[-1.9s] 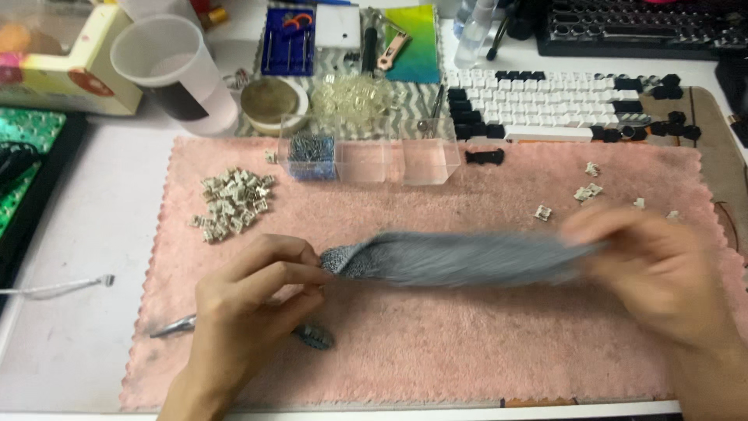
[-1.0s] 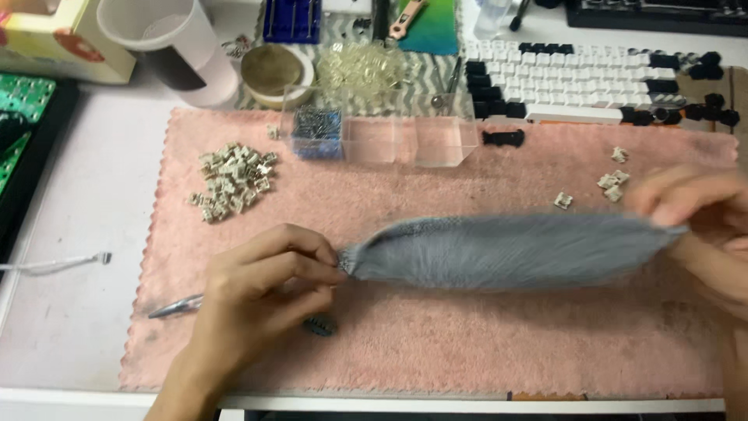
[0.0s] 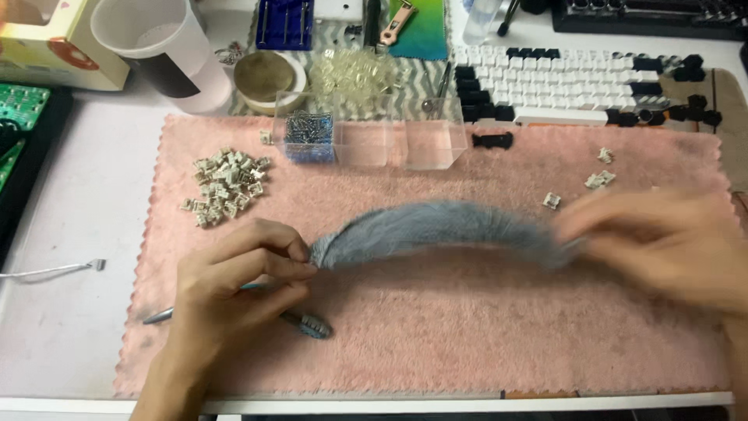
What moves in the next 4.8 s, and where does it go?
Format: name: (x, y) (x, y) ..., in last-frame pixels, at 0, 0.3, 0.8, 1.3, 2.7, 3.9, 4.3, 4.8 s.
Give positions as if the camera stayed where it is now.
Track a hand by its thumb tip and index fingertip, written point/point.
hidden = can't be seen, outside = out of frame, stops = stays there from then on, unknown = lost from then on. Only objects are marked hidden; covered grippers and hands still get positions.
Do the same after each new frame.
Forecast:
gray knit cloth: (439, 228) (460, 263) (437, 248) (450, 294) (461, 286) (445, 256) (441, 259) (436, 289)
left hand: (312, 279)/(300, 287) (313, 279)/(304, 284) (313, 270)/(302, 283) (309, 272)/(303, 288) (311, 275)/(304, 287) (370, 293)/(378, 248) (406, 271)/(411, 207) (428, 341)/(433, 270)
right hand: (604, 239)/(585, 236) (579, 245)/(558, 235) (578, 266)/(559, 257) (606, 262)/(598, 256) (600, 278)/(583, 274) (514, 274)/(500, 215) (429, 314)/(426, 228) (427, 383)/(439, 273)

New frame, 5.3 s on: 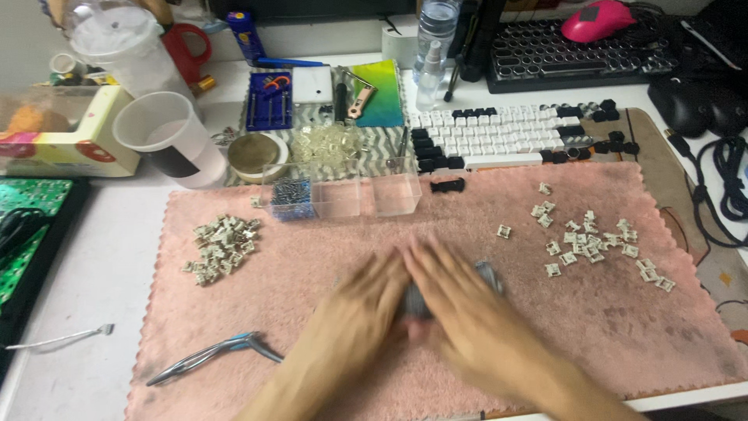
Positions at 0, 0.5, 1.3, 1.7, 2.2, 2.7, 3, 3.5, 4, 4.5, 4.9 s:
gray knit cloth: (415, 299) (414, 288) (413, 274) (422, 317) (422, 341) (413, 271) (405, 280) (415, 287) (403, 284) (400, 293) (398, 301)
bunch of white switch housings: hidden hidden hidden hidden hidden (384, 248) (398, 264) (412, 279) (411, 286) (405, 290) (378, 300)
left hand: (414, 320)/(415, 265) (431, 315)/(419, 255) (418, 292)/(417, 240) (422, 405)/(434, 341) (377, 376)/(372, 331) (358, 319)/(351, 268) (335, 315)/(334, 311) (392, 329)/(394, 290) (318, 281)/(317, 285) (389, 326)/(353, 322) (341, 357)/(320, 357)
right hand: (409, 334)/(411, 259) (408, 321)/(409, 252) (403, 304)/(404, 239) outside/(426, 345) (471, 364)/(442, 313) (456, 311)/(443, 258) (455, 324)/(441, 281) (450, 356)/(433, 313) (450, 366)/(439, 346) (424, 339)/(398, 287) (390, 326)/(371, 287)

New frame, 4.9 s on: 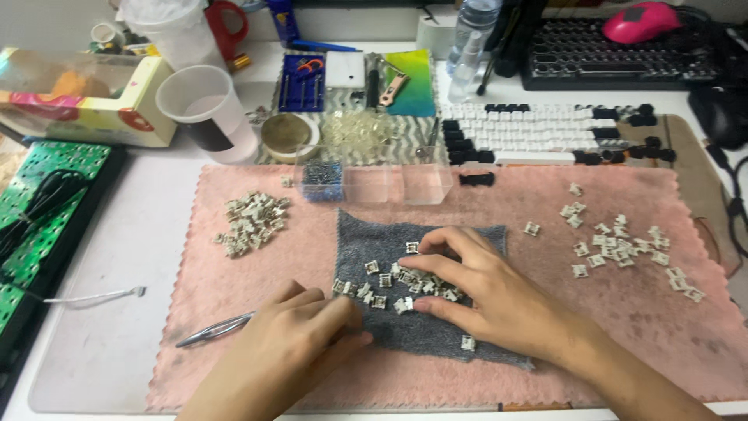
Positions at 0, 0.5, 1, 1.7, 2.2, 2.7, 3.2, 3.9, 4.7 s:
bunch of white switch housings: (403, 287) (427, 273) (401, 296) (404, 300) (427, 281) (428, 285) (447, 292) (504, 252) (500, 283)
left hand: (365, 337)/(345, 336) (336, 310)/(319, 296) (360, 334)/(342, 253) (347, 320)/(344, 298) (345, 318)/(343, 301) (346, 318)/(342, 306) (347, 319)/(344, 306) (458, 340)/(435, 260) (502, 360)/(473, 317)
right hand: (416, 311)/(399, 272) (334, 315)/(331, 286) (371, 304)/(384, 298) (366, 306)/(386, 290) (409, 282)/(411, 271) (409, 290)/(415, 274) (429, 285)/(431, 283) (482, 237)/(475, 255) (486, 275)/(492, 280)

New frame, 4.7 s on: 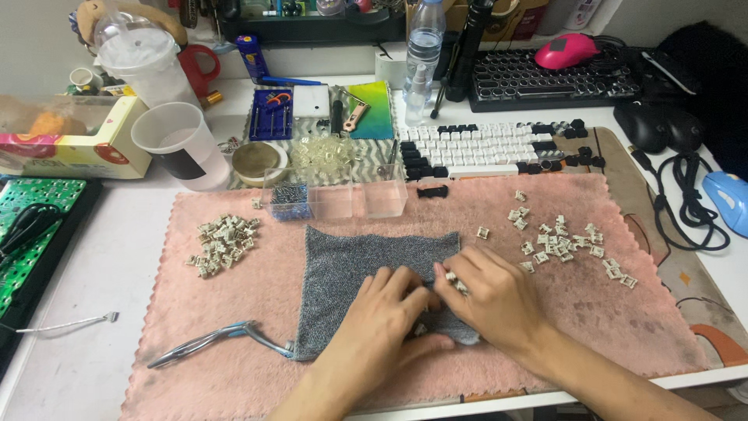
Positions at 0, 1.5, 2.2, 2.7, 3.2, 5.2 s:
bunch of white switch housings: (455, 281) (488, 290) (478, 287) (512, 269) (235, 239) (222, 251)
left hand: (456, 348)/(430, 312) (409, 335)/(407, 321) (341, 302)/(333, 301) (248, 276)/(246, 249) (250, 293)/(188, 213) (289, 280)/(283, 301)
right hand: (439, 273)/(446, 278) (464, 296)/(462, 284) (453, 305)/(465, 298) (477, 267)/(479, 265) (228, 250)/(237, 246) (615, 281)/(616, 251)

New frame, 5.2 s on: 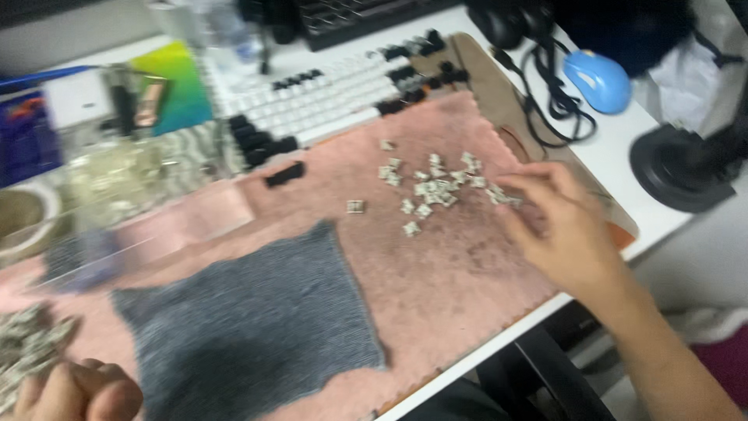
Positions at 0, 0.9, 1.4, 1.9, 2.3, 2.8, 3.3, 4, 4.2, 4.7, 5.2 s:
bunch of white switch housings: (444, 191) (438, 201) (451, 201) (449, 201) (471, 185) (460, 208) (465, 212) (496, 214) (542, 158) (275, 290) (276, 312)
left hand: (119, 377)/(120, 409) (251, 358)/(253, 365) (311, 380)/(314, 367) (298, 389)/(299, 381) (290, 392)/(287, 388) (262, 386)/(281, 382) (283, 375)/(285, 364) (185, 409)/(181, 406) outside outside outside
right hand: (501, 219)/(495, 185) (433, 260)/(421, 173) (414, 214)/(417, 200) (411, 215)/(415, 198) (436, 187)/(436, 186) (414, 235)/(433, 192) (437, 207)/(434, 198) (454, 198)/(485, 222) (490, 149)/(493, 178) (213, 307)/(237, 318) (224, 395)/(222, 318)

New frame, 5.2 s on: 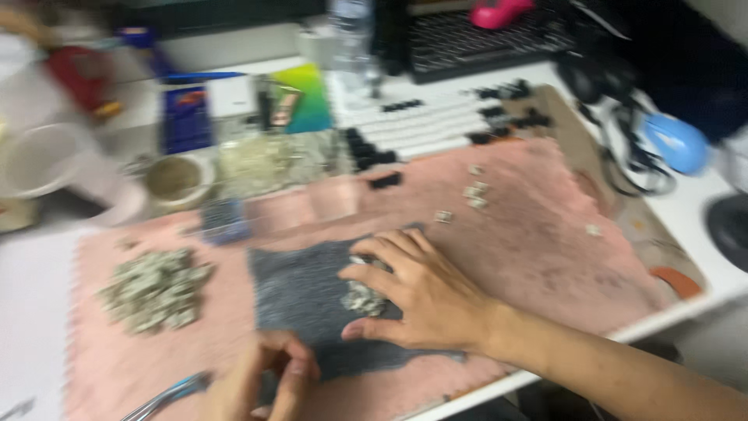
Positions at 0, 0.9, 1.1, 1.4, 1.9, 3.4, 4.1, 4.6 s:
small cluster of white switch housings: (476, 192) (476, 192) (476, 192) (476, 192) (475, 194) (305, 309) (347, 297) (344, 301)
left hand: (296, 362)/(307, 367) (470, 236)/(466, 178) (480, 233)/(465, 172) (500, 221)/(483, 174) (455, 235)/(456, 198) (309, 350)/(292, 284) (360, 332)/(350, 270) (369, 345)/(346, 261)
right hand: (348, 338)/(348, 279) (570, 177)/(574, 180) (591, 179)/(574, 151) (557, 158)/(555, 146) (499, 196)/(464, 178) (332, 318)/(308, 285) (365, 330)/(343, 290) (367, 330)/(361, 307)

